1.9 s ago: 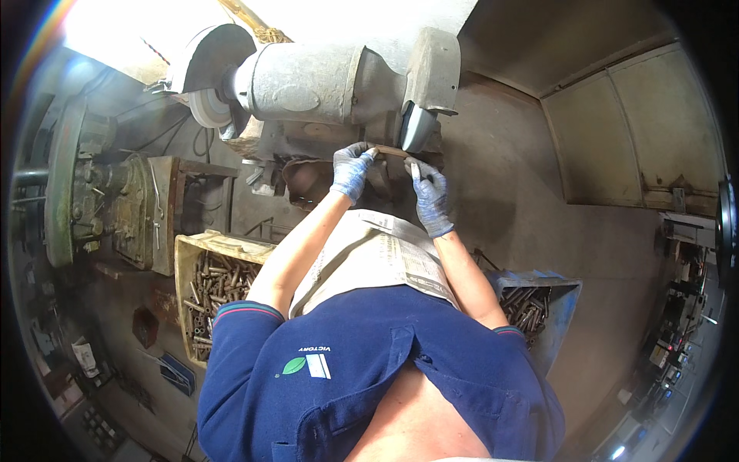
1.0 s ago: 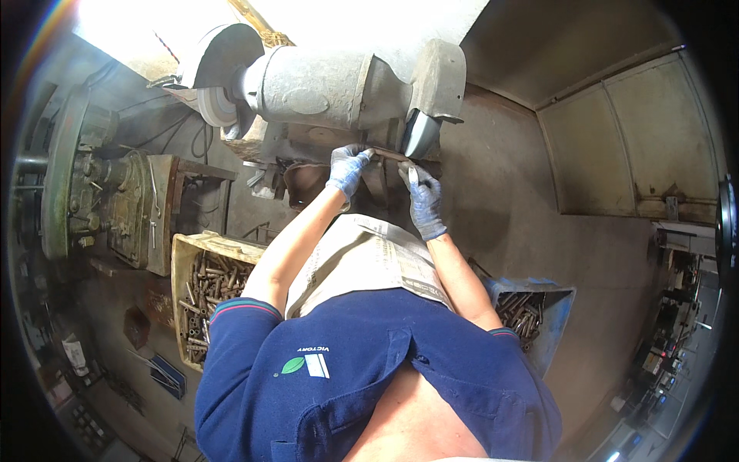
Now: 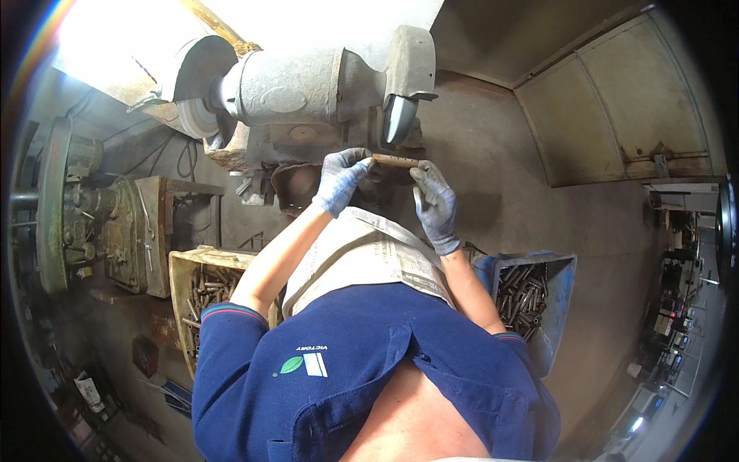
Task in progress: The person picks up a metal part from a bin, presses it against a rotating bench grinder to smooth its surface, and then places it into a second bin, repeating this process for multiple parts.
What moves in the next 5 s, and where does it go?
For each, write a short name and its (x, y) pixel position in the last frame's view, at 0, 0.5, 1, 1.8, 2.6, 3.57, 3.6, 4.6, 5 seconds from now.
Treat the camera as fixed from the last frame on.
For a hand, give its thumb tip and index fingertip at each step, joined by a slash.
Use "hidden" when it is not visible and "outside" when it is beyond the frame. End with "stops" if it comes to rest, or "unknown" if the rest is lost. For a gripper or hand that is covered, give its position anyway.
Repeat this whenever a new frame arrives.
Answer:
rusty metal tube: (395, 161) (398, 150) (373, 147) (393, 155) (379, 147) (373, 144) (372, 144) (513, 294) hidden
left hand: (372, 162)/(375, 161) (380, 144)/(382, 145) (356, 145)/(359, 144) (371, 155)/(372, 152) (364, 147)/(366, 147) (356, 145)/(358, 145) (355, 145)/(357, 145) (364, 210)/(367, 205) (321, 216)/(324, 213)
right hand: (413, 187)/(414, 172) (418, 159)/(411, 156) (395, 162)/(390, 155) (414, 174)/(411, 165) (399, 160)/(396, 156) (396, 159)/(390, 153) (395, 160)/(389, 153) (516, 313)/(517, 306) (497, 247)/(498, 241)

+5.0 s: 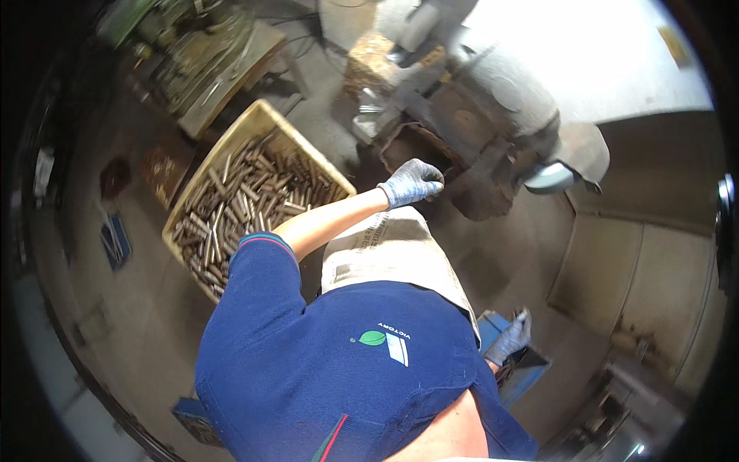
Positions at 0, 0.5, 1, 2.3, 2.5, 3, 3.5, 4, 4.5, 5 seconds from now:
rusty metal tube: hidden hidden hidden (481, 221) (476, 225) (502, 207) (511, 197) (523, 201) (509, 182) (520, 197)
left hand: (439, 187)/(440, 187) (273, 173)/(269, 165) (277, 173)/(275, 167) (494, 213)/(507, 209) (490, 218)/(502, 216) (482, 189)/(485, 189) (500, 186)/(502, 185) (513, 189)/(515, 191) (501, 172)/(503, 171) (510, 184)/(512, 186)
right hand: (523, 313)/(523, 309) (490, 247)/(488, 240) (490, 254)/(488, 248) (486, 237)/(491, 234) (479, 238)/(485, 236) (519, 234)/(508, 223) (515, 222)/(515, 213) (529, 222)/(528, 214) (517, 204)/(514, 197) (528, 215)/(522, 210)

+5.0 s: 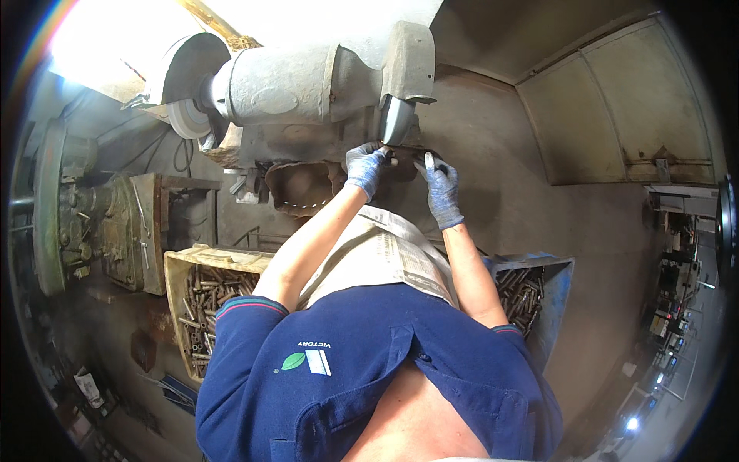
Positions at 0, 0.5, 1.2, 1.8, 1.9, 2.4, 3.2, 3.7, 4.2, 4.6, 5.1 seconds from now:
rusty metal tube: (405, 149) (377, 144) (375, 168) (389, 167) (388, 164) (402, 150) (400, 150) (373, 145) (390, 169) (465, 219) hidden
left hand: (387, 147)/(389, 147) (361, 143)/(363, 141) (348, 176)/(353, 167) (366, 170)/(368, 165) (365, 165)/(368, 161) (383, 147)/(385, 148) (382, 143)/(384, 149) (354, 143)/(356, 143) (365, 171)/(367, 164) (370, 186)/(371, 178) (336, 201)/(338, 193)
right hand: (426, 158)/(418, 158) (401, 153)/(392, 154) (392, 207)/(396, 182) (413, 190)/(408, 177) (413, 188)/(409, 176) (421, 164)/(417, 159) (420, 162)/(412, 163) (395, 158)/(387, 157) (405, 202)/(408, 183) (459, 258)/(477, 241) (503, 289)/(515, 284)

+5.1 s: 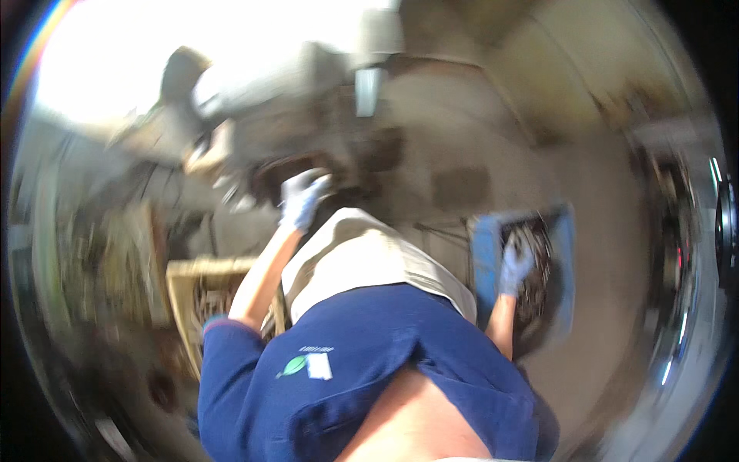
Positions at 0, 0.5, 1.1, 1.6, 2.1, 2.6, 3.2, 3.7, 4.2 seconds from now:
rusty metal tube: hidden hidden hidden hidden (214, 299) (212, 298) (291, 213) (325, 205) (341, 202)
left hand: (327, 180)/(328, 174) (240, 274)/(240, 271) (220, 344)/(211, 341) (218, 344)/(217, 341) (214, 312)/(209, 306) (205, 311)/(206, 309) (268, 202)/(278, 200) (325, 177)/(332, 172) (351, 178)/(358, 176)
right hand: (510, 236)/(520, 228) (419, 189)/(414, 186) (399, 188)/(396, 187) (403, 190)/(399, 189) (376, 190)/(370, 185) (388, 192)/(381, 189) (320, 219)/(310, 220) (352, 203)/(344, 193) (358, 206)/(355, 201)

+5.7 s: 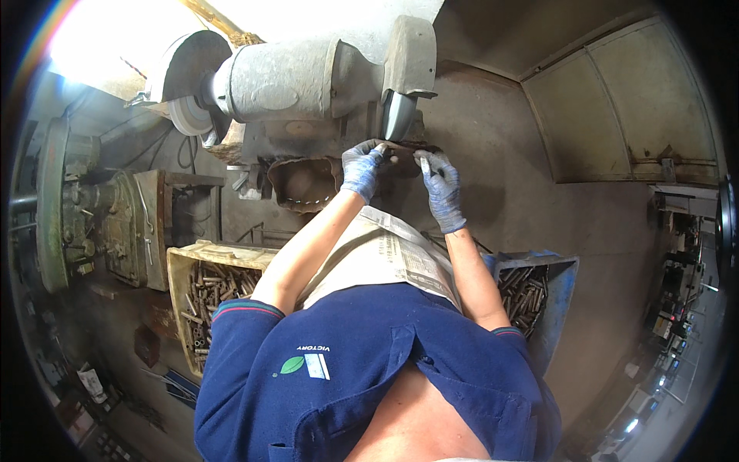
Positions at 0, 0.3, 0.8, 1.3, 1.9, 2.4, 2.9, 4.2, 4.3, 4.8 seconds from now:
rusty metal tube: (402, 147) (380, 142) (402, 146) (376, 141) (383, 162) (387, 160) (393, 149) (383, 141) (381, 141) (399, 171)
left hand: (386, 145)/(388, 143) (363, 140)/(364, 140) (384, 139)/(385, 141) (359, 138)/(361, 138) (353, 164)/(358, 157) (361, 156)/(363, 156) (372, 150)/(375, 149) (365, 138)/(367, 138) (363, 139)/(365, 138) (373, 171)/(375, 163)
right hand: (419, 161)/(418, 155) (396, 156)/(395, 152) (420, 157)/(413, 156) (396, 154)/(389, 154) (399, 202)/(404, 176) (403, 200)/(406, 175) (412, 172)/(411, 160) (405, 152)/(397, 149) (404, 151)/(396, 148) (414, 205)/(417, 186)

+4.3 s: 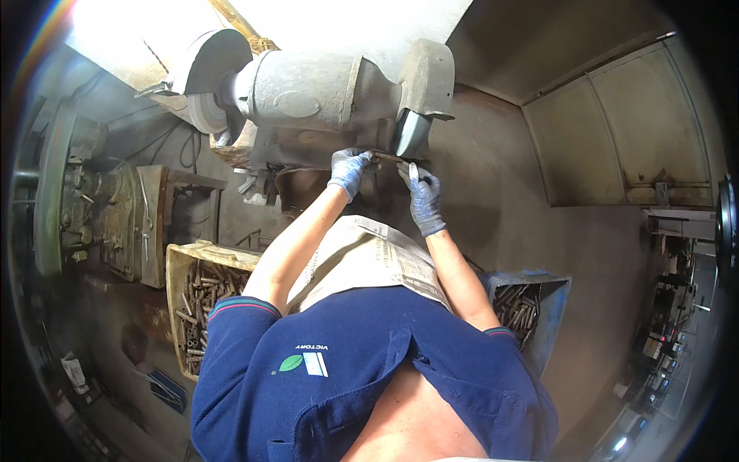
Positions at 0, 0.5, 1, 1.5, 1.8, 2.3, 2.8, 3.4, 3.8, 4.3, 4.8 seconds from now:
rusty metal tube: (390, 157) (408, 187) (525, 333) hidden hidden hidden hidden hidden hidden hidden hidden
rusty metal tube: hidden hidden hidden hidden hidden hidden hidden hidden hidden (187, 308) (324, 232)
left hand: (373, 154)/(375, 153) (383, 185)/(385, 178) (376, 220)/(378, 219) (352, 216)/(354, 213) (356, 235)/(359, 237) (361, 235)/(364, 237) (334, 222)/(338, 223) (199, 318)/(196, 316) (209, 316)/(207, 315) (193, 313)/(189, 314) (312, 245)/(317, 233)
right hand: (411, 169)/(403, 166) (421, 219)/(425, 201) (520, 344)/(524, 338) (584, 419)/(598, 406) (566, 459)/(581, 450) outside/(584, 455) (628, 403)/(628, 393) (453, 208)/(435, 221) (437, 212)/(424, 227) (441, 225)/(429, 238) (348, 247)/(345, 236)

